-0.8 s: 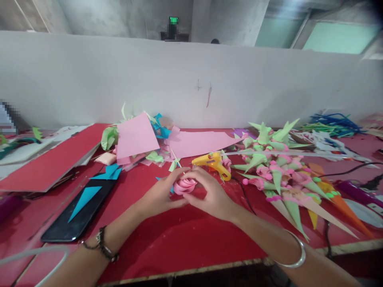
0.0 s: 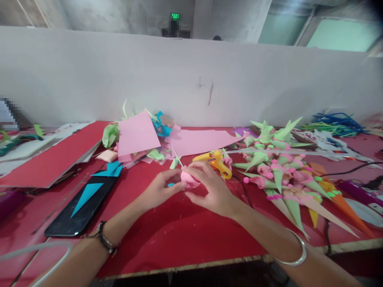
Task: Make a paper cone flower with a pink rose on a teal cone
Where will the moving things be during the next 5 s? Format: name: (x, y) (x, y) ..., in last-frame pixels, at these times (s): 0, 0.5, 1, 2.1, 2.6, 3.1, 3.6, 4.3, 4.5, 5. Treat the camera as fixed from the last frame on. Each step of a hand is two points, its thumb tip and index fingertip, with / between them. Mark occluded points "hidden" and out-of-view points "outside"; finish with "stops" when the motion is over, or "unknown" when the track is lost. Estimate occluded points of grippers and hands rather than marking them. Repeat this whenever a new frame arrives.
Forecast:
pink paper rose: (190, 179) (191, 184) (191, 185) (189, 187) (192, 186) stops
left hand: (186, 183)/(191, 176) (187, 183)/(192, 179) (187, 183)/(191, 180) (186, 183)/(189, 180) (185, 187)/(191, 184) (186, 183)/(188, 185) (187, 185)/(191, 176) stops
right hand: (189, 192)/(182, 170) (187, 192)/(180, 179) (188, 191)/(180, 181) (187, 198)/(179, 182) (188, 193)/(183, 183) (187, 194)/(182, 182) (187, 191)/(185, 184) stops

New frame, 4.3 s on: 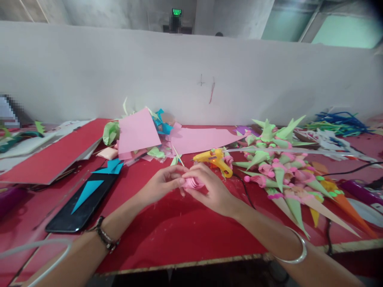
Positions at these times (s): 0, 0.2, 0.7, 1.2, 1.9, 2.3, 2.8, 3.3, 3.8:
left hand: (186, 180)/(191, 174) (187, 180)/(191, 176) (186, 178)/(190, 176) (172, 190)/(177, 178) (114, 185)/(107, 163) (112, 180)/(102, 163) (114, 178)/(102, 162) (115, 178)/(103, 161) (176, 191)/(178, 176)

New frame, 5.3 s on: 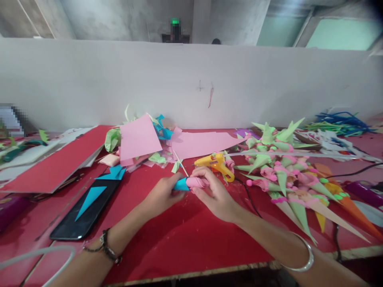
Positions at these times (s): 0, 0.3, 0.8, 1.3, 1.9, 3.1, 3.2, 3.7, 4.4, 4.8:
right hand: (194, 188)/(192, 180) (195, 188)/(192, 181) (194, 196)/(192, 184) (192, 194)/(193, 186) (195, 190)/(192, 186) (194, 194)/(191, 184) (194, 195)/(191, 185) (195, 193)/(191, 186) (195, 194)/(191, 184) (196, 197)/(189, 183)

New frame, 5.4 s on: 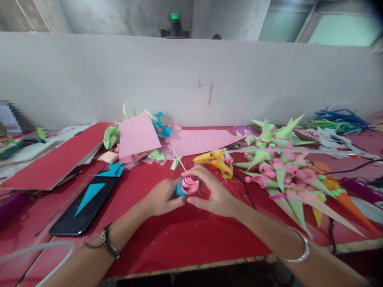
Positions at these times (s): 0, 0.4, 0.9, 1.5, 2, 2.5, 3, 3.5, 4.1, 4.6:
pink paper rose: (190, 185) (189, 190) (189, 193) (187, 201) (184, 203) (181, 205) (181, 205) (184, 189) (184, 177) (193, 170)
teal paper cone: (180, 189) (180, 189) (182, 189) (183, 189) (184, 192) (181, 191) (182, 191) (180, 198) (181, 193) (183, 178)
left hand: (187, 197)/(188, 193) (191, 198)/(193, 186) (187, 194)/(188, 189) (184, 190)/(187, 185) (187, 193)/(186, 191) (185, 189)/(189, 183) (188, 193)/(188, 189) (191, 201)/(189, 198) (194, 206)/(183, 212) (185, 184)/(185, 180)
right hand: (188, 200)/(183, 177) (186, 200)/(183, 183) (186, 205)/(176, 187) (191, 192)/(181, 183) (186, 196)/(181, 192) (188, 199)/(182, 188) (186, 202)/(181, 189) (189, 192)/(185, 186) (191, 187)/(189, 187) (195, 177)/(194, 180)

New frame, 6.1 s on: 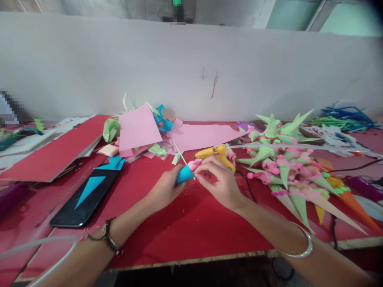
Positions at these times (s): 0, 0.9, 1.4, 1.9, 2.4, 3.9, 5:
pink paper rose: (194, 165) (194, 166) (194, 164) (193, 167) (194, 166) (192, 170) (189, 177)
teal paper cone: (184, 175) (184, 177) (185, 177) (183, 177) (184, 175) (182, 179) (180, 184)
left hand: (188, 181)/(189, 175) (190, 182)/(192, 180) (195, 184)/(196, 184) (189, 185)/(193, 180) (185, 183)/(187, 180) (195, 185)/(196, 181) (190, 193)/(183, 195)
right hand: (198, 173)/(196, 175) (196, 178)/(193, 178) (198, 173)/(195, 172) (196, 173)/(195, 176) (196, 174)/(198, 177) (194, 180)/(192, 182) (195, 187)/(194, 169)

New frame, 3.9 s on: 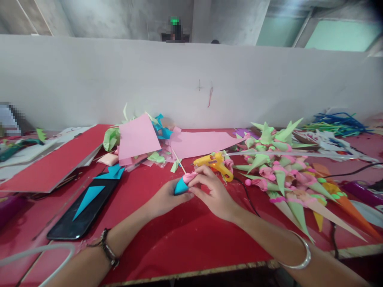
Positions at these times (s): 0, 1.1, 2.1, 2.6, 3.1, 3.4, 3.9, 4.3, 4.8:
pink paper rose: (190, 178) (187, 185) (188, 194) (189, 197) (190, 197) (192, 197) (193, 200) (193, 199) (186, 191)
left hand: (193, 193)/(194, 188) (188, 201)/(181, 204) (191, 199)/(194, 194) (185, 195)/(189, 194) (187, 197)/(192, 195) (189, 199)/(192, 195) (187, 198)/(191, 193) (185, 195)/(187, 195) (183, 190)/(185, 190)
right hand: (192, 188)/(190, 190) (193, 195)/(191, 177) (188, 206)/(182, 191) (189, 207)/(184, 194) (186, 210)/(181, 195) (186, 214)/(181, 187) (186, 217)/(182, 197) (186, 217)/(186, 196) (194, 183)/(197, 184)

